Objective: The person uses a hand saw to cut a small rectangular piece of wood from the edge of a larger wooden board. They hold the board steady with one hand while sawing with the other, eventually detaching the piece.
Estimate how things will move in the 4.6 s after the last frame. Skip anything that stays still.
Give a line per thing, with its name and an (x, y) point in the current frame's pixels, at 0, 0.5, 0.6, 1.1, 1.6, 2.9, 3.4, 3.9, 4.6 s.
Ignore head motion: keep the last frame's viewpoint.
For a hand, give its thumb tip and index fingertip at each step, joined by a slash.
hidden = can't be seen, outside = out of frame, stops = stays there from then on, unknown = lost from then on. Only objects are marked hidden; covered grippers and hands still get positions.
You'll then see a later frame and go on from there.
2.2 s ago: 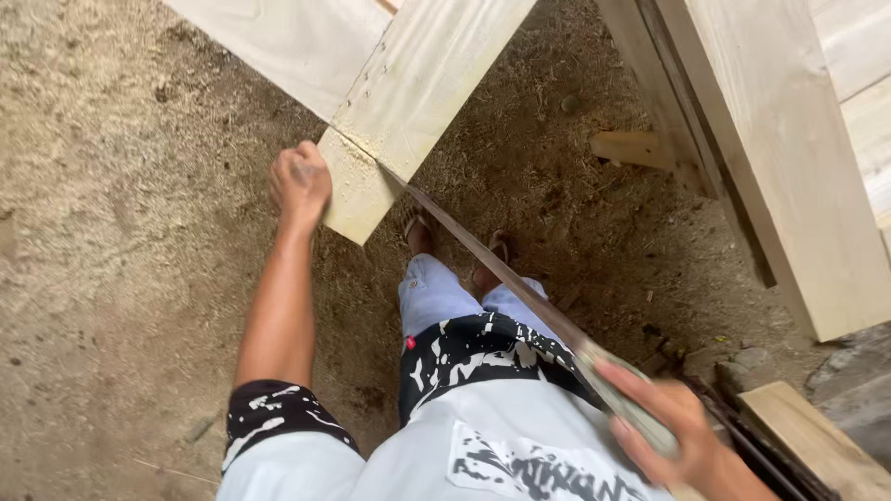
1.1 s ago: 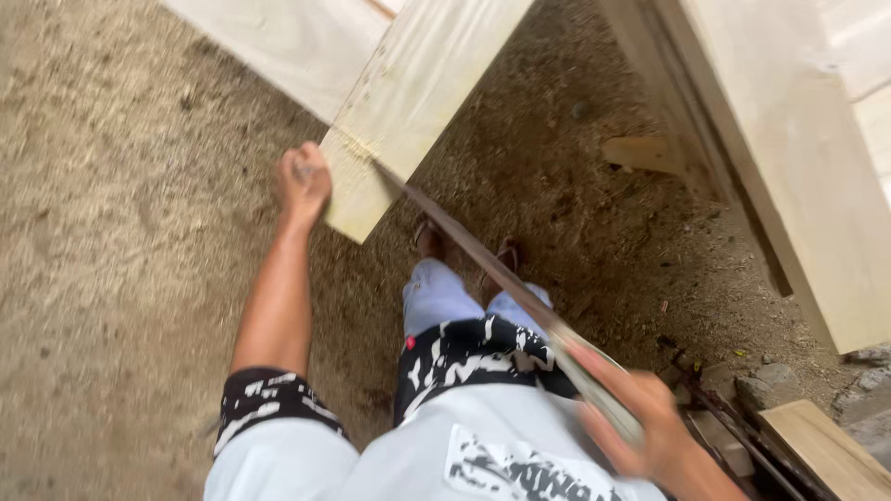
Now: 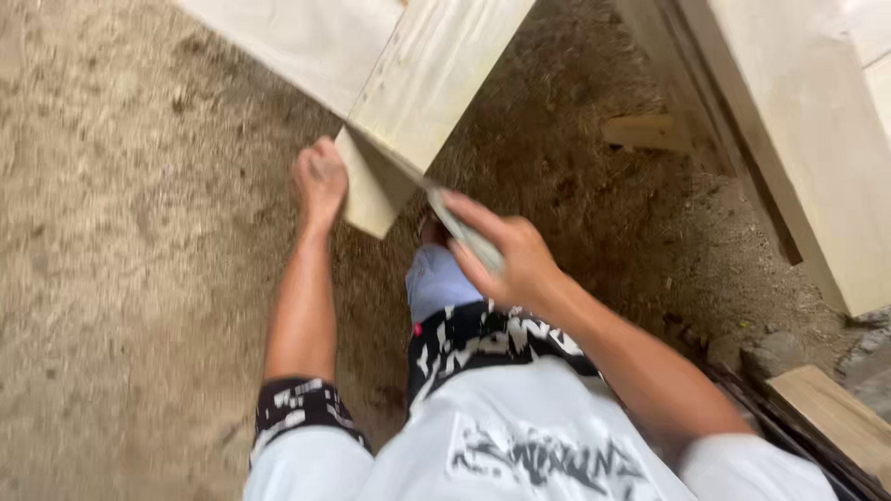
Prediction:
hand saw with grey-green handle: (418, 178) (412, 170) (428, 179) (414, 172) (454, 198) (520, 279) (534, 346) (537, 370) (570, 365)
small rectangular pale wood block: (373, 188) (382, 192) (375, 186) (379, 189) (381, 188) (341, 367) (333, 387) (417, 328) (439, 317)
left hand: (327, 144)/(341, 178) (325, 144)/(341, 177) (326, 145)/(341, 179) (328, 145)/(339, 179) (333, 138)/(336, 166) (328, 371)/(326, 384) (320, 390)/(314, 389) (414, 320)/(392, 321) (443, 310)/(409, 309)
right hand: (462, 253)/(449, 203) (456, 247)/(444, 195) (474, 259)/(461, 205) (462, 257)/(451, 207) (481, 266)/(475, 227) (537, 287)/(539, 265) (532, 337)/(542, 321) (550, 380)/(555, 372) (580, 364)/(580, 360)

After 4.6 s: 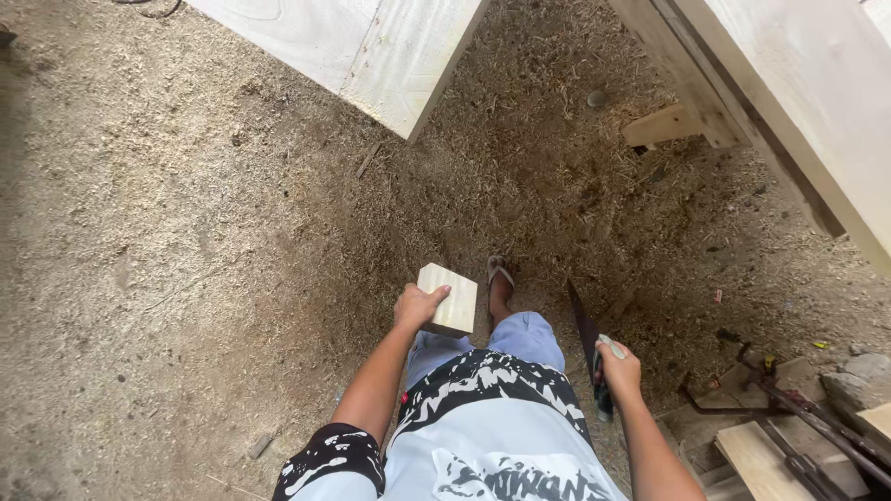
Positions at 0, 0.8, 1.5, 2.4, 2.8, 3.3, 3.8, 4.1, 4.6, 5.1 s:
hand saw with grey-green handle: (589, 345) (616, 349) hidden (323, 184) (235, 129) (135, 67) (124, 63) (129, 64) (26, 8) outside
small rectangular pale wood block: (447, 299) (522, 224) (357, 327) hidden hidden hidden hidden hidden hidden hidden
left hand: (448, 290)/(418, 294) (524, 219)/(488, 217) (369, 344)/(345, 338) outside (138, 222)/(145, 230) (67, 187)/(80, 193) outside outside outside outside
right hand: (598, 343)/(601, 341) (621, 348)/(621, 347) (577, 295)/(566, 287) (318, 169)/(326, 171) (228, 142)/(242, 148) (122, 55)/(144, 64) (114, 53)/(141, 62) (135, 48)/(138, 63) (16, 31)/(9, 27) outside

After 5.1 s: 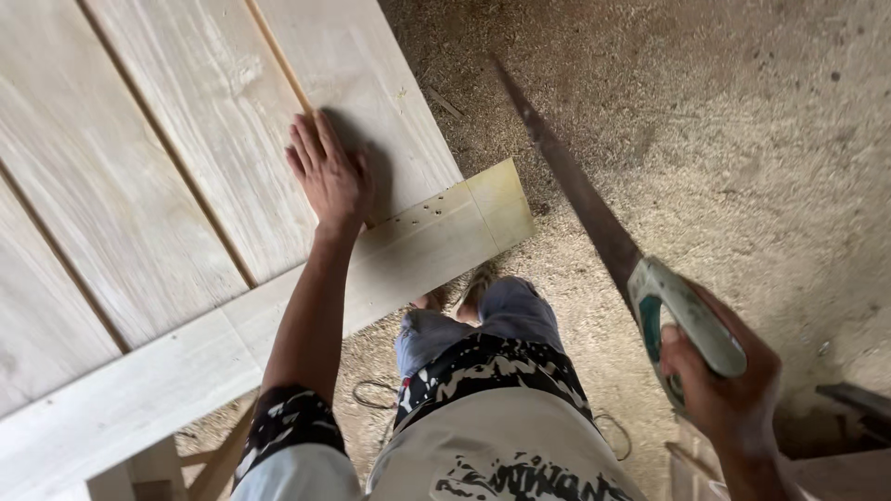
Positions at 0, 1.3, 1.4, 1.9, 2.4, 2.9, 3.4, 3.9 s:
hand saw with grey-green handle: (620, 257) (583, 341) (584, 340) (528, 248) (557, 287) (537, 269) (512, 215) (527, 247)
left hand: (361, 145)/(314, 115) (580, 340)/(592, 295) (594, 345)/(588, 305) (524, 242)/(522, 218) (617, 378)/(621, 338) (584, 336)/(586, 309) (528, 264)/(530, 240) (574, 322)/(574, 289)
right hand: (669, 329)/(683, 283) (647, 444)/(669, 395) (650, 440)/(670, 387) (561, 321)/(576, 271) (612, 417)/(629, 358) (583, 397)/(601, 338) (533, 302)/(546, 252) (551, 344)/(556, 295)

